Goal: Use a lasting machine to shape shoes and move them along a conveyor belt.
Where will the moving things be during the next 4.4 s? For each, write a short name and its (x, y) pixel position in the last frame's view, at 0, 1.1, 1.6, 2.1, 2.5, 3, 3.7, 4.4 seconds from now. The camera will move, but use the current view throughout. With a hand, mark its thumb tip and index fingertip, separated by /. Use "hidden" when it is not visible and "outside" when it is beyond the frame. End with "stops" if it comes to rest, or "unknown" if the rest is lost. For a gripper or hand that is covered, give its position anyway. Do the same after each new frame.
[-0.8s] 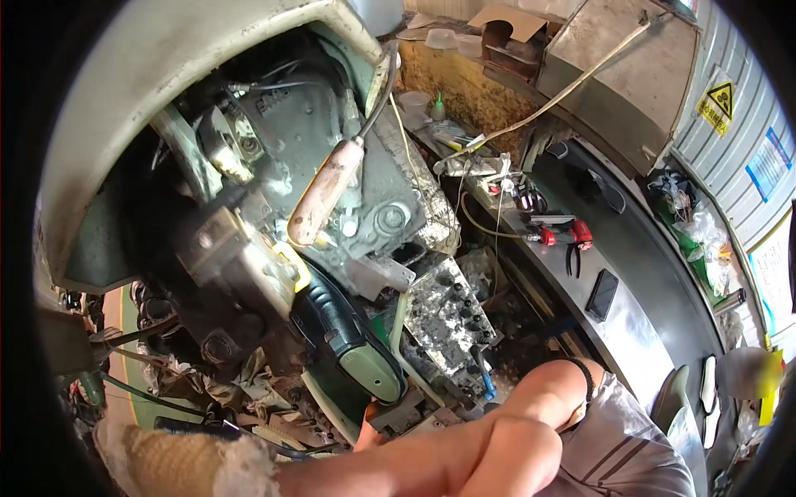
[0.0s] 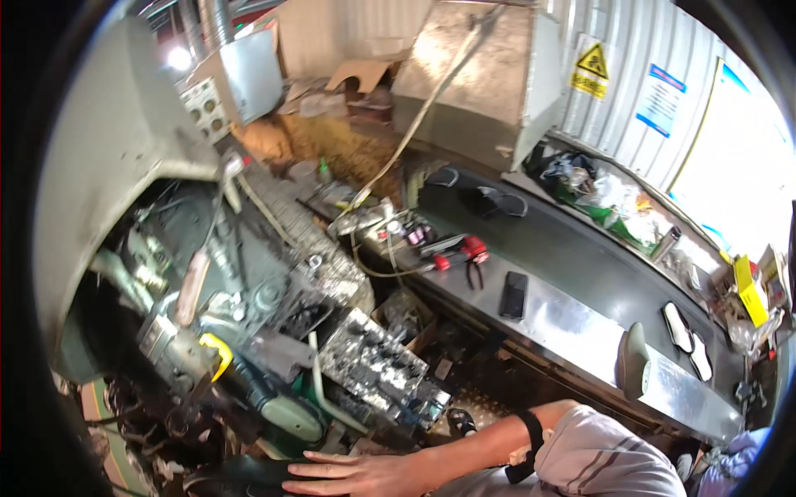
black shoe with tan insole: (243, 478) (647, 300) (661, 312) stops
black leather shoe upper: (500, 201) (500, 201) (509, 207) (608, 270) (618, 324) (601, 342) (592, 359) (518, 354)
green shoe last: (634, 360) (634, 360) (622, 356) (625, 302) (628, 344) (607, 369) (601, 387) (555, 389)
left hand: (199, 493)/(193, 475) (473, 332)/(466, 329) (498, 240)/(505, 214) (605, 264)/(601, 265) (598, 287)/(604, 302) (591, 314)/(583, 317) (589, 336)/(571, 327) (487, 310)/(471, 317)
right hand: outside (648, 337)/(667, 334) (609, 372)/(631, 362) (618, 302)/(633, 298) (614, 381)/(621, 373) (586, 399)/(597, 388) (580, 407)/(590, 405) (531, 350)/(526, 333)

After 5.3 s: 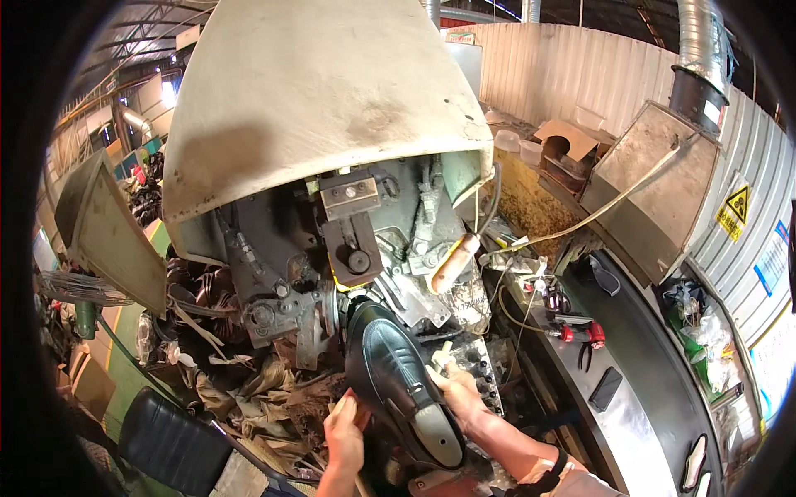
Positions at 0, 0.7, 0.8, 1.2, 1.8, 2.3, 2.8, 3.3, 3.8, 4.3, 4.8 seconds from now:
black shoe with tan insole: hidden hidden hidden hidden hidden hidden (358, 472) (561, 433) (661, 433) (691, 452) (691, 452)
black leather shoe upper: (392, 373) (384, 358) (382, 356) (383, 361) (387, 363) (387, 363) (387, 363) (387, 363) (387, 363) hidden hidden
green shoe last: (432, 431) (411, 409) (409, 409) (408, 410) (409, 409) (409, 409) (409, 409) (409, 409) (409, 409) hidden hidden
black leather shoe upper: (603, 273) (603, 273) (603, 273) (603, 273) (603, 273) (603, 273) (603, 273) (603, 273) (603, 273) (603, 273) (624, 302)
left hand: (356, 402)/(361, 392) (355, 375)/(365, 373) (356, 376)/(367, 372) (352, 374)/(366, 367) (387, 452)/(377, 444) (364, 491)/(347, 473) (263, 421)/(275, 403) (497, 367)/(498, 364) (574, 431)/(564, 425) (635, 416)/(634, 404) (616, 329)/(622, 322)
right hand: (426, 369)/(427, 359) (407, 355)/(414, 347) (407, 355)/(415, 347) (407, 352)/(418, 338) (478, 381)/(497, 372) (490, 377)/(493, 361) outside/(427, 451) (562, 480)/(583, 447) (673, 446)/(672, 443) (658, 443)/(651, 441) (654, 426)/(644, 429)

